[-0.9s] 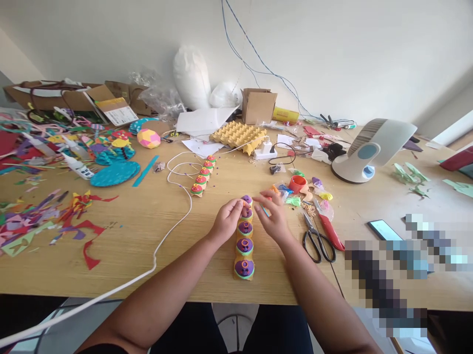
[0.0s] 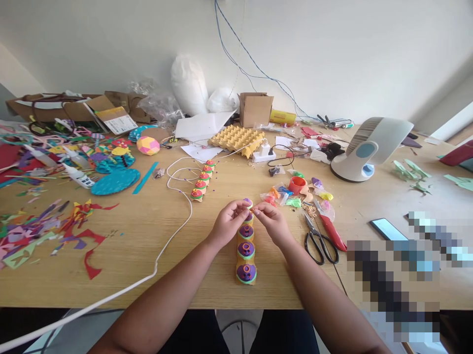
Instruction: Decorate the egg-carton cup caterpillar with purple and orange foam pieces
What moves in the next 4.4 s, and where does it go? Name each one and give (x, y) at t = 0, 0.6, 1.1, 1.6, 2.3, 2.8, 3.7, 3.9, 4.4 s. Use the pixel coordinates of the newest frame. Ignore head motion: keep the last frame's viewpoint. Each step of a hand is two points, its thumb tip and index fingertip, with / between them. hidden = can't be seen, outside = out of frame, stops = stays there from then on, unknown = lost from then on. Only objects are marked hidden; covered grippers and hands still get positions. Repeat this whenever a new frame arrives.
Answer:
tiny orange foam piece: (251, 207) (253, 213) (252, 216) (253, 215) (257, 220) (254, 218) (241, 203) (241, 203) (248, 209)
left hand: (249, 211)/(250, 205) (252, 216)/(254, 211) (253, 218)/(254, 217) (253, 218)/(254, 216) (255, 223)/(256, 219) (251, 219)/(254, 216) (237, 206)/(242, 203) (238, 207)/(242, 204) (247, 213)/(249, 208)
right hand: (254, 210)/(253, 212) (255, 214)/(254, 216) (255, 216)/(255, 217) (256, 216)/(255, 217) (258, 220)/(257, 221) (255, 217)/(256, 222) (257, 209)/(257, 219) stops

